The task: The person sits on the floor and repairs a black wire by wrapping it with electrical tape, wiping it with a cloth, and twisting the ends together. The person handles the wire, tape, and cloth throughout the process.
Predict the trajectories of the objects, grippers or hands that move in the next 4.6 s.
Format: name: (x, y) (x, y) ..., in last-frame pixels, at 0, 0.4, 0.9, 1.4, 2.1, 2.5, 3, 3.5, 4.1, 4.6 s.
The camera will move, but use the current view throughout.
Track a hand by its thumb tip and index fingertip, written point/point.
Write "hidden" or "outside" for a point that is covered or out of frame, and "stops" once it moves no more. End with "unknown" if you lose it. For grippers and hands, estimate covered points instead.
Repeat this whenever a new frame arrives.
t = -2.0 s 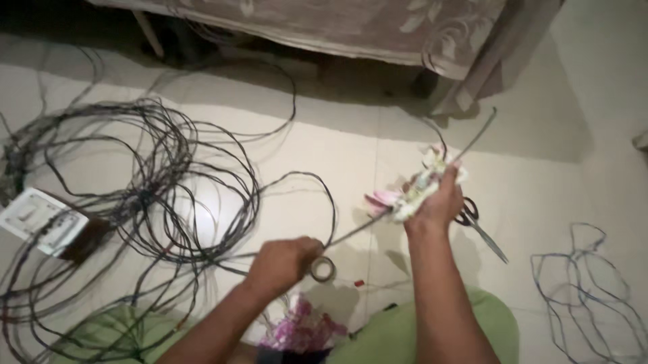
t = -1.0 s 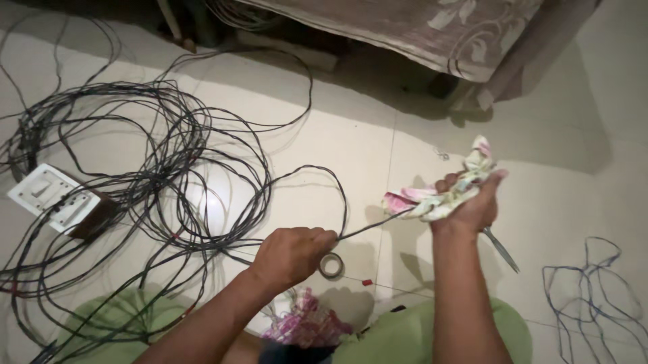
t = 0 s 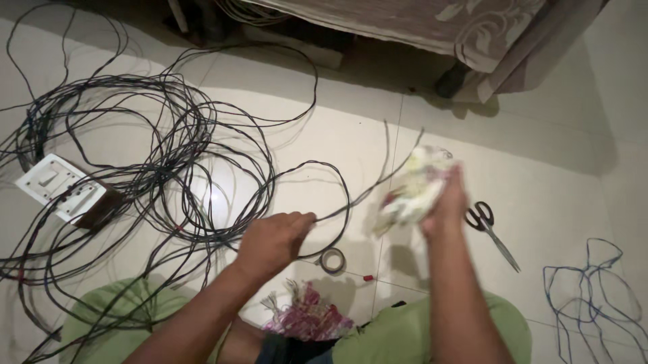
black electrical wire: (334, 212) (351, 228) (357, 180) (356, 218) (345, 209) (341, 209) (339, 214) (330, 214) (320, 228) (310, 211)
white floral cloth: (417, 189) (393, 195) (456, 193) (465, 192) (414, 190) (427, 187) (398, 194) (351, 209) (470, 188) (396, 198)
left hand: (310, 227)/(312, 222) (326, 244)/(329, 242) (341, 197)/(337, 198) (322, 235)/(321, 236) (321, 231)/(316, 235) (316, 231)/(317, 225) (314, 236)/(315, 234) (321, 219)/(325, 221) (255, 248)/(251, 248) (266, 238)/(262, 237)
right hand: (458, 166)/(436, 161) (438, 168)/(425, 171) (508, 183)/(481, 170) (513, 169)/(497, 159) (439, 165)/(428, 159) (451, 164)/(438, 161) (420, 165)/(413, 165) (365, 179)/(359, 174) (515, 174)/(503, 161) (421, 167)/(404, 168)

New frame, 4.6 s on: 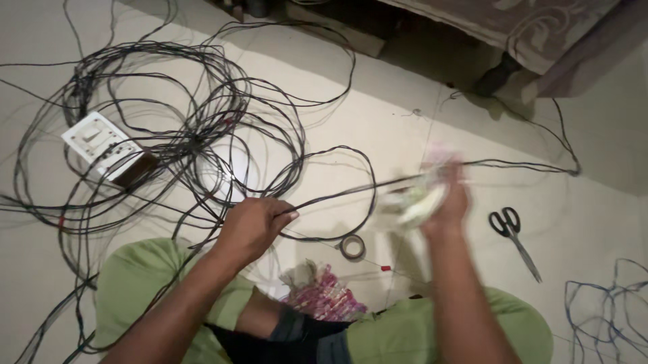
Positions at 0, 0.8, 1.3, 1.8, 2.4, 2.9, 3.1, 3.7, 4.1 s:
black electrical wire: (339, 194) (311, 186) (323, 204) (322, 219) (331, 219) (317, 214) (317, 219) (314, 211) (313, 211)
white floral cloth: (425, 192) (397, 187) (396, 186) (362, 203) (438, 192) (441, 189) (461, 190) (326, 216) (330, 216)
left hand: (295, 216)/(291, 214) (256, 203)/(253, 198) (187, 177)/(183, 179) (303, 222)/(305, 223) (276, 230)/(279, 223) (260, 235)/(263, 233) (259, 236)/(260, 233) (292, 224)/(298, 216) (289, 223)/(292, 213)
right hand: (457, 163)/(438, 163) (433, 164)/(424, 156) (415, 171)/(406, 166) (362, 183)/(353, 185) (463, 180)/(449, 174) (485, 177)/(476, 171) (511, 177)/(501, 169) (353, 187)/(348, 183) (352, 188)/(346, 188)

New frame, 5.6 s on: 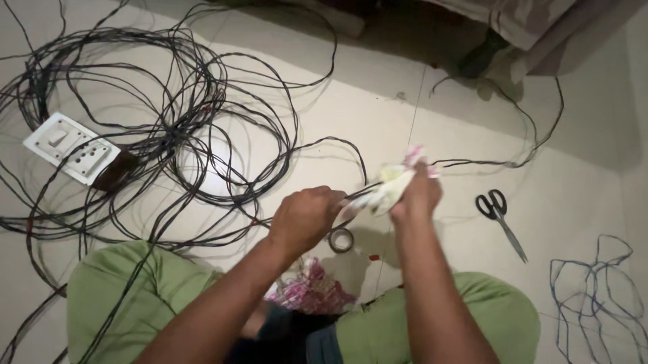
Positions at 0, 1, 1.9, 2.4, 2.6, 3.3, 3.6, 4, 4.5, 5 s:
black electrical wire: (356, 193) (368, 180) (365, 181) (363, 182) (363, 185) (363, 181) (366, 185) (361, 188) (364, 188) (360, 179)
white floral cloth: (393, 186) (401, 269) stops
black electrical tape roll: (340, 240) (337, 240) (361, 198) (360, 209) (367, 205) (364, 212) (367, 213) (367, 215) (368, 214) (354, 212)
left hand: (342, 204)/(337, 209) (352, 186)/(351, 191) (352, 186)/(357, 178) (350, 182)/(356, 179) (356, 194)/(361, 183) (352, 188)/(357, 178) (353, 190)/(356, 186) (352, 184)/(353, 193) (355, 194)/(357, 188) (347, 181)/(347, 179)
right hand: (416, 159)/(410, 159) (328, 255)/(339, 232) (364, 195)/(366, 179) (360, 191)/(352, 186) (368, 189)/(358, 186) (364, 190)/(355, 193) (365, 193)/(354, 199) (363, 195)/(354, 202) (364, 193)/(356, 204) (370, 225)/(353, 178)

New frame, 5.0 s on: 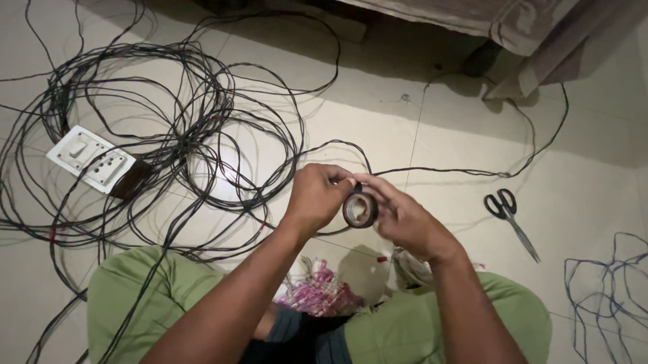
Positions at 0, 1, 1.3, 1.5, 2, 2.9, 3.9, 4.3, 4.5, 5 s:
black electrical wire: (364, 178) (357, 189) (371, 190) (369, 188) (376, 196) (365, 189) (360, 200) (370, 191) (365, 195) (379, 198)
black electrical tape roll: (359, 210) (368, 203) (375, 171) (366, 164) (368, 200) (373, 211) (371, 204) (386, 168) (373, 169) (369, 198)
left hand: (351, 180)/(352, 178) (364, 189)/(364, 191) (360, 196)/(361, 190) (360, 200)/(361, 196) (364, 205)/(373, 193) (361, 189)/(356, 198) (357, 194)/(359, 214) (357, 204)/(361, 196) (355, 210)/(356, 203) (365, 206)/(370, 198)
right hand: (376, 223)/(357, 178) (380, 189)/(379, 182) (375, 186)/(373, 185) (373, 188)/(372, 191) (378, 195)/(386, 178) (380, 210)/(365, 183) (366, 196)/(359, 190) (372, 191)/(369, 196) (367, 193)/(370, 196) (382, 190)/(390, 179)

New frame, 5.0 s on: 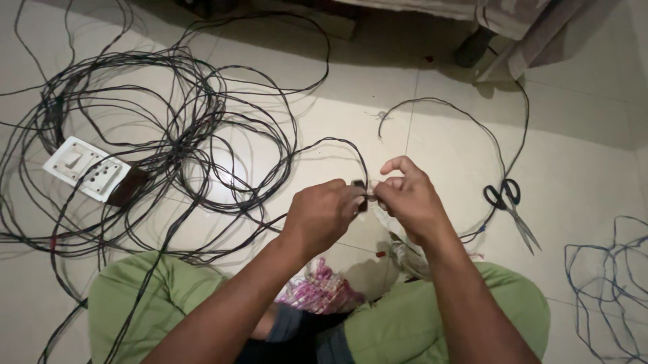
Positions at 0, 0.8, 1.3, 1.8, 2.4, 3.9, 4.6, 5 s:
black electrical wire: (370, 194) (363, 177) (362, 180) (366, 183) (353, 183) (352, 178) (356, 170) (340, 168)
black electrical tape roll: (359, 195) (360, 189) (360, 212) (366, 200) (373, 184) hidden hidden hidden
left hand: (356, 203)/(361, 194) (352, 175)/(348, 182) (352, 181)/(346, 185) (360, 183)/(358, 190) (341, 186)/(340, 174) (341, 174)/(341, 188) (352, 200)/(345, 190) (263, 132)/(279, 144)
right hand: (373, 186)/(380, 175) (367, 194)/(363, 195) (363, 191)/(352, 198) (364, 191)/(364, 200) (376, 176)/(366, 171) (360, 184)/(360, 182) (360, 182)/(365, 179) (351, 193)/(355, 190)

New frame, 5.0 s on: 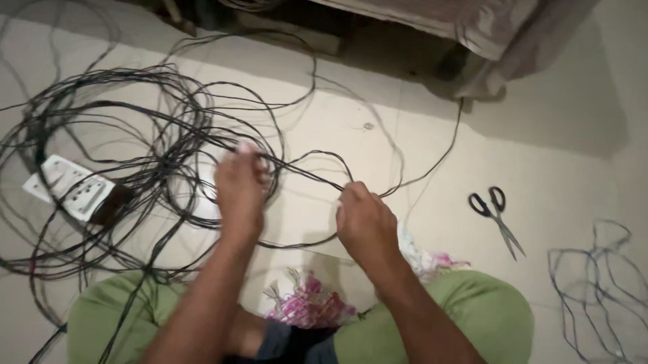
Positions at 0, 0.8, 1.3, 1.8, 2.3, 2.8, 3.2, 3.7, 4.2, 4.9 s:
black electrical wire: (324, 181) (326, 197) (334, 195) (342, 197) (344, 199) (347, 201) (351, 202) (347, 181) (352, 190) (350, 191)
black electrical tape roll: hidden hidden (369, 211) (372, 215) (374, 214) (388, 212) (388, 210) (350, 220) (352, 212) (349, 220)
left hand: (247, 148)/(263, 159) (306, 200)/(314, 197) (316, 203)/(318, 195) (329, 200)/(327, 200) (330, 206)/(332, 205) (323, 210)/(324, 211) (328, 214)/(331, 217) (334, 186)/(336, 180) (339, 190)/(339, 195) (336, 193)/(343, 188)
right hand: (336, 206)/(339, 203) (336, 209)/(339, 212) (368, 183)/(352, 184) (366, 185)/(353, 189) (366, 187)/(357, 193) (381, 181)/(372, 187) (384, 178)/(375, 180) (358, 190)/(349, 201) (352, 195)/(352, 188) (347, 207)/(349, 193)

